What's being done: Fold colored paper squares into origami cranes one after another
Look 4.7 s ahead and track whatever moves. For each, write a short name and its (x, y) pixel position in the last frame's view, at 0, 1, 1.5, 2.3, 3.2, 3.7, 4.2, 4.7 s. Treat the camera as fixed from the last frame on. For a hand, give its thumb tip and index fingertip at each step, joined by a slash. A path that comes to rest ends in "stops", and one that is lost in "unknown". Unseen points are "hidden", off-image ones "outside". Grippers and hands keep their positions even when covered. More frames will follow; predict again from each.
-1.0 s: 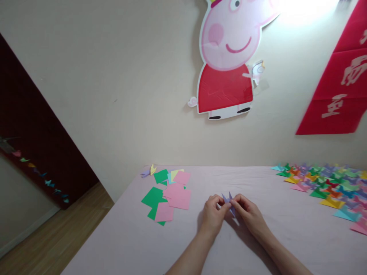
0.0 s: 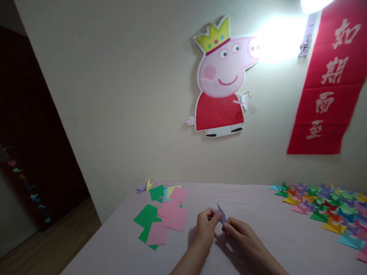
purple origami crane: (221, 216) (223, 218) (224, 212) (228, 213) (232, 215) (228, 208) (226, 210) (228, 212)
left hand: (223, 212)/(221, 220) (226, 218)/(223, 224) (226, 215)/(224, 221) (225, 214)/(225, 219) (227, 217)/(228, 225) (224, 214)/(225, 222) (224, 213)/(225, 215) (222, 213)/(224, 212)
right hand: (222, 221)/(229, 234) (226, 210)/(228, 218) (225, 209)/(227, 216) (227, 208)/(226, 213) (232, 205)/(233, 211) (228, 208)/(229, 214) stops

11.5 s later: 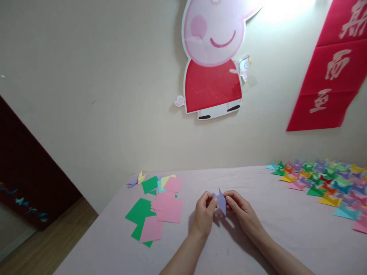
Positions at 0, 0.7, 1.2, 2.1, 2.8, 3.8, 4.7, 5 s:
left hand: (218, 198)/(216, 204) (217, 198)/(214, 206) (224, 201)/(217, 208) (220, 200)/(217, 202) (219, 202)/(214, 198) (222, 203)/(220, 210) (227, 208)/(225, 215) (227, 210)/(225, 218)
right hand: (225, 198)/(224, 203) (223, 204)/(222, 205) (222, 200)/(227, 203) (221, 200)/(224, 204) (221, 201)/(223, 195) (222, 200)/(223, 203) stops

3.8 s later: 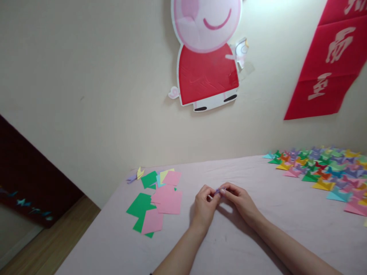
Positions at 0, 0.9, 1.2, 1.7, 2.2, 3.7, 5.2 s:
left hand: (220, 193)/(218, 200) (225, 198)/(223, 204) (225, 199)/(223, 207) (223, 195)/(220, 201) (221, 191)/(217, 198) (222, 193)/(220, 198) (219, 194)/(219, 187)

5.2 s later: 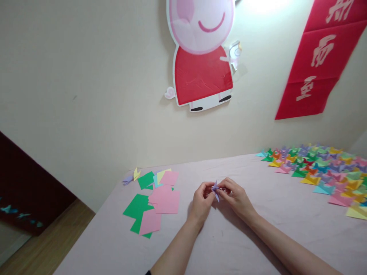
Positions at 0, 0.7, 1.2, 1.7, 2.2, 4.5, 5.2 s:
purple origami crane: (216, 189) (295, 176) (290, 174) (293, 177) stops
left hand: (216, 192)/(216, 185) (214, 192)/(216, 188) (214, 192)/(217, 189) (214, 192)/(217, 189) (213, 194)/(217, 189) (162, 170)/(160, 168) (162, 173)/(160, 170)
right hand: (217, 189)/(217, 192) (299, 176)/(299, 180) (296, 173)/(297, 178) (295, 164)/(302, 166) (227, 194)/(234, 202) (218, 202)/(225, 211) (220, 204)/(225, 211)

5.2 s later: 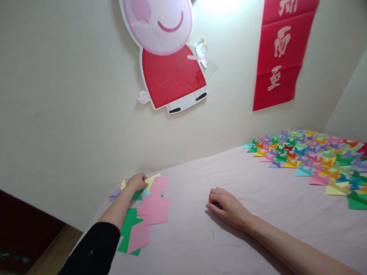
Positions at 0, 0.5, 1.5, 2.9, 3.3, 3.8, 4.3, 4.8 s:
pale yellow paper square: (151, 181) (155, 171) (217, 215) (212, 212) stops
left hand: (151, 181)/(149, 178) (163, 181)/(166, 181) (211, 224)/(216, 226) (222, 251)/(214, 222) (223, 249)/(218, 220) (223, 248)/(218, 220) (225, 251)/(217, 222) (226, 252)/(216, 223)
right hand: (209, 205)/(214, 211) (213, 197)/(208, 191) (225, 213)/(229, 220) (219, 204)/(223, 212) (220, 205)/(222, 211) (220, 204)/(223, 211) (217, 209)/(214, 208) (218, 216)/(214, 212)

